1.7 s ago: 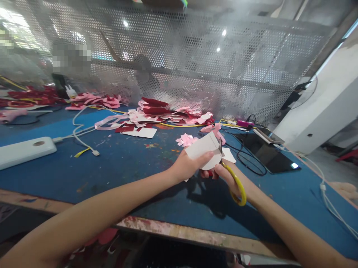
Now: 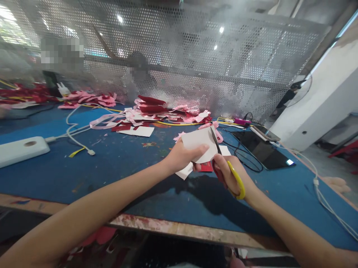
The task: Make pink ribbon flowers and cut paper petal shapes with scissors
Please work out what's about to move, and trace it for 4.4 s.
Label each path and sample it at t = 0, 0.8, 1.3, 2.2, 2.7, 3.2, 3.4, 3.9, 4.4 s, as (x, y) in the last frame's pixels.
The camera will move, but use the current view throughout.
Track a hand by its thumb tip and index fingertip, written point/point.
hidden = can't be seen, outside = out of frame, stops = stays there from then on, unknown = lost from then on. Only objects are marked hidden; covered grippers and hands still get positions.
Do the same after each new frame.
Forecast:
white paper petal piece: (200, 144) (203, 152) (195, 150) (200, 142) (197, 141) (202, 149) (202, 150) (201, 147) (204, 153)
left hand: (212, 147)/(209, 151) (213, 157)/(212, 155) (202, 156)/(202, 155) (212, 147)/(209, 158) (210, 147)/(206, 154) (215, 154)/(213, 166) (216, 154)/(212, 165) (215, 152)/(209, 160) (219, 160)/(214, 168)
right hand: (213, 155)/(223, 177) (215, 159)/(224, 175) (208, 164)/(225, 173) (213, 160)/(215, 175) (209, 162)/(223, 174) (212, 162)/(208, 178) (214, 161)/(208, 180) (215, 158)/(227, 177) (215, 162)/(206, 178)

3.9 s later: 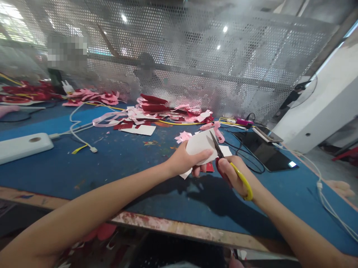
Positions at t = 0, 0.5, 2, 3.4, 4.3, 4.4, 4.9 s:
yellow and red handled scissors: (227, 162) (227, 167) (229, 164) (225, 169) (221, 171) (219, 170) (219, 174)
white paper petal piece: (202, 147) (205, 152) (204, 154) (198, 162) (191, 161) (189, 162) (194, 169)
left hand: (216, 152)/(210, 160) (220, 160)/(215, 168) (213, 157)/(208, 164) (206, 168)/(201, 170) (197, 167)/(193, 170) (196, 168)/(192, 170) (200, 176)/(195, 179)
right hand: (216, 158)/(228, 177) (216, 162)/(207, 178) (218, 163)/(225, 177) (209, 175)/(224, 178) (205, 168)/(225, 178) (203, 168)/(222, 178) (201, 175)/(210, 181)

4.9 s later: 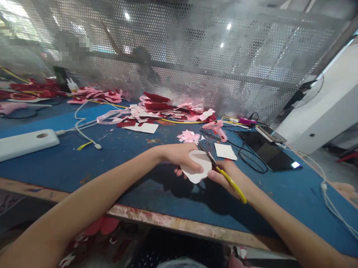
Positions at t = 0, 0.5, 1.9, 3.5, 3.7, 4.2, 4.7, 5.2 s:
yellow and red handled scissors: (222, 172) (219, 173) (324, 140) (331, 145) (257, 139) (222, 152) (244, 159) (224, 158)
white paper petal piece: (197, 166) (194, 169) (160, 131) stops
white paper square: (225, 151) (225, 151) (225, 151) (225, 151) (225, 151) (220, 144) (210, 151) (203, 137)
left hand: (203, 173)/(198, 176) (199, 176)/(200, 177) (189, 141)/(185, 141) (208, 161)/(209, 155) (205, 164)/(207, 159) (205, 164)/(205, 159) (208, 144)/(210, 150) (207, 140)/(202, 135)
right hand: (204, 172)/(212, 179) (200, 171)/(220, 180) (330, 122)/(306, 144) (238, 146)/(246, 143) (233, 153)/(237, 148) (224, 149)/(226, 150) (224, 157)/(235, 160) (210, 161)/(217, 155)

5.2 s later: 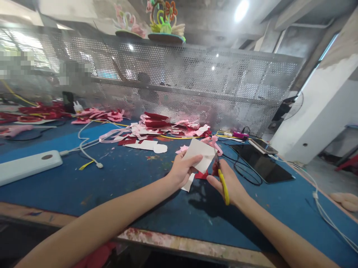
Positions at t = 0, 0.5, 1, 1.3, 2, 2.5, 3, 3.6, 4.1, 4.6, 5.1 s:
yellow and red handled scissors: (220, 173) (218, 173) (216, 174) (219, 173) (223, 173) (227, 172) stops
white paper square: (200, 155) (195, 152) (195, 152) (200, 154) (203, 156) (203, 155) (205, 156) (207, 159) (202, 155) (205, 161) (204, 160)
left hand: (203, 157)/(199, 151) (200, 153)/(192, 150) (200, 155)/(192, 150) (207, 159)/(204, 156) (209, 163)/(208, 165) (208, 162)/(205, 165) (210, 164)/(208, 167) (213, 169)/(210, 171) (205, 160)/(202, 161) (214, 167)/(213, 166) (212, 165)/(211, 167)
right hand: (208, 176)/(214, 170) (205, 172)/(213, 173) (204, 172)/(213, 175) (206, 171)/(213, 175) (210, 170)/(221, 180) (215, 169)/(226, 182) (217, 167)/(226, 182) (216, 172)/(228, 181) (217, 171)/(232, 182) (216, 172)/(222, 181) (217, 174)/(229, 182)

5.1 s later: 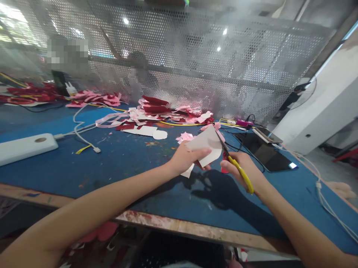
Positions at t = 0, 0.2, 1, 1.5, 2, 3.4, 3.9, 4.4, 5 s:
yellow and red handled scissors: (231, 160) (231, 160) (233, 165) (231, 164) (232, 160) (228, 162) (224, 166) (226, 162) (228, 160)
white paper square: (205, 146) (204, 144) (210, 151) (209, 152) (205, 149) (210, 143) (203, 146) (203, 147) (201, 141)
left hand: (213, 152)/(212, 154) (212, 149)/(211, 150) (215, 151)/(213, 161) (214, 152)/(210, 162) (209, 148)/(204, 153) (212, 162)/(216, 151) (209, 148)/(205, 166) (211, 149)/(204, 164) (208, 144)/(204, 153)
right hand: (218, 161)/(231, 169) (217, 160)/(234, 170) (228, 163)/(222, 174) (226, 159)/(225, 176) (220, 161)/(234, 172) (223, 154)/(218, 169) (215, 161)/(214, 171) (215, 161)/(224, 172) (216, 155)/(227, 174)

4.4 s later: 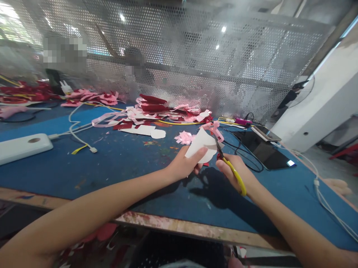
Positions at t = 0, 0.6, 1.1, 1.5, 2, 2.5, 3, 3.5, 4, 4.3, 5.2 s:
yellow and red handled scissors: (225, 161) (226, 159) (228, 164) (226, 162) (227, 167) (229, 167) (227, 165) (225, 162) (223, 165) (224, 166) (226, 167)
white paper square: (201, 146) (199, 140) (204, 149) (201, 147) (205, 153) (205, 152) (204, 153) (203, 149) (202, 149) (204, 154) (206, 155)
left hand: (210, 148)/(203, 163) (207, 143)/(203, 152) (212, 156)/(206, 164) (210, 154)/(202, 159) (215, 157)/(208, 166) (214, 158)/(208, 167) (214, 159)/(206, 167) (208, 142)/(207, 151) (205, 143)/(201, 151) (208, 149)/(204, 156) (214, 157)/(214, 170)
right hand: (214, 160)/(223, 171) (215, 154)/(226, 173) (213, 164)/(221, 172) (216, 158)/(227, 176) (213, 165)/(214, 171) (224, 163)/(215, 175) (216, 159)/(223, 179) (213, 159)/(222, 173) (216, 161)/(212, 171) (216, 161)/(213, 172) (221, 162)/(208, 177)

